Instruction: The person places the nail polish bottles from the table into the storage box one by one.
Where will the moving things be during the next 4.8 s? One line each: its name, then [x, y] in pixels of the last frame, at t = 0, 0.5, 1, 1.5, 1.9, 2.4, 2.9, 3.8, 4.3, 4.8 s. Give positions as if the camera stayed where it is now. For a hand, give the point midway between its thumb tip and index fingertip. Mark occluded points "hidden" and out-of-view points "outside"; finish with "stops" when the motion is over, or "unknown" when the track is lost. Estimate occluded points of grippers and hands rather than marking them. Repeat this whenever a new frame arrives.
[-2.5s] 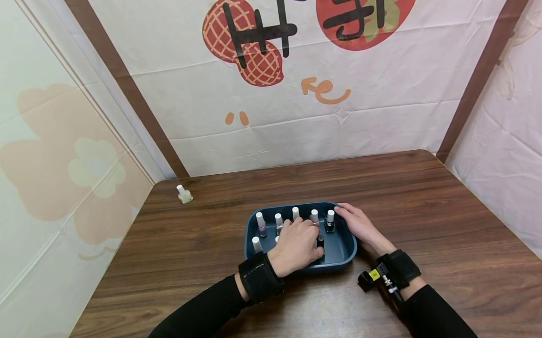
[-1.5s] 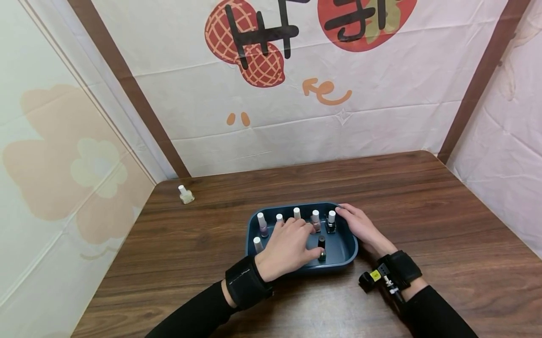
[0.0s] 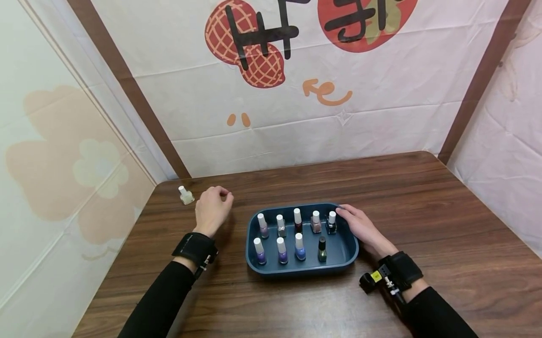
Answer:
left hand: [218, 194] [190, 197] [174, 196] stops

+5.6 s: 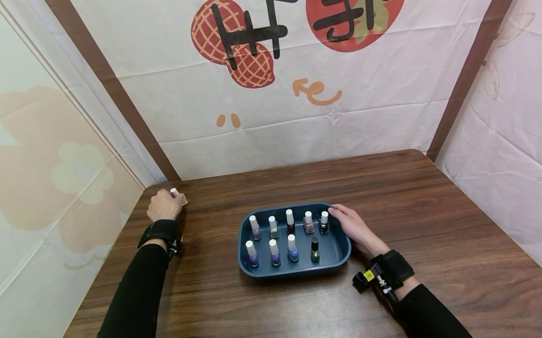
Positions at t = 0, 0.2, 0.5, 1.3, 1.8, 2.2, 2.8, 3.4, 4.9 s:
pale yellow nail polish bottle with white cap: [179, 196] [182, 195] [185, 194] [191, 195] [197, 194] [201, 193] [206, 192] [210, 191] [230, 188]
left hand: [164, 199] [167, 198] [171, 197] [177, 196] [183, 195] [187, 193] [192, 193] [197, 191] [218, 188]

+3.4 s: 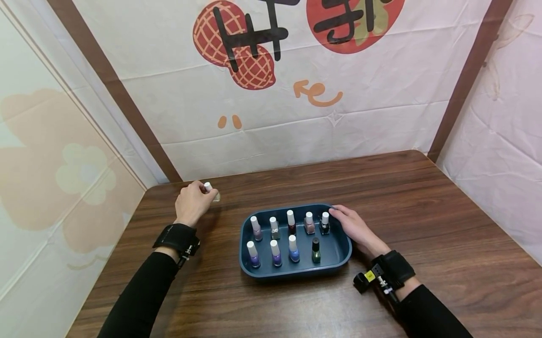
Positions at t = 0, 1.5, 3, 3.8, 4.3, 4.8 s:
pale yellow nail polish bottle with white cap: [212, 192] [231, 189] [254, 189] [273, 192] [285, 195] [299, 204]
left hand: [199, 192] [219, 188] [240, 189] [259, 190] [271, 195] [285, 202]

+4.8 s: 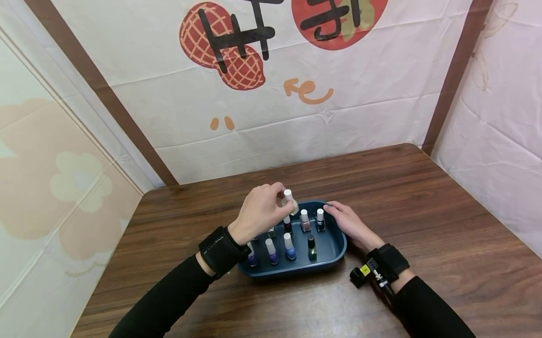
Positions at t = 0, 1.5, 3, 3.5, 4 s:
pale yellow nail polish bottle with white cap: [290, 202] [326, 230] [334, 244] [333, 243] hidden
left hand: [276, 201] [310, 228] [322, 238] [320, 240] unknown

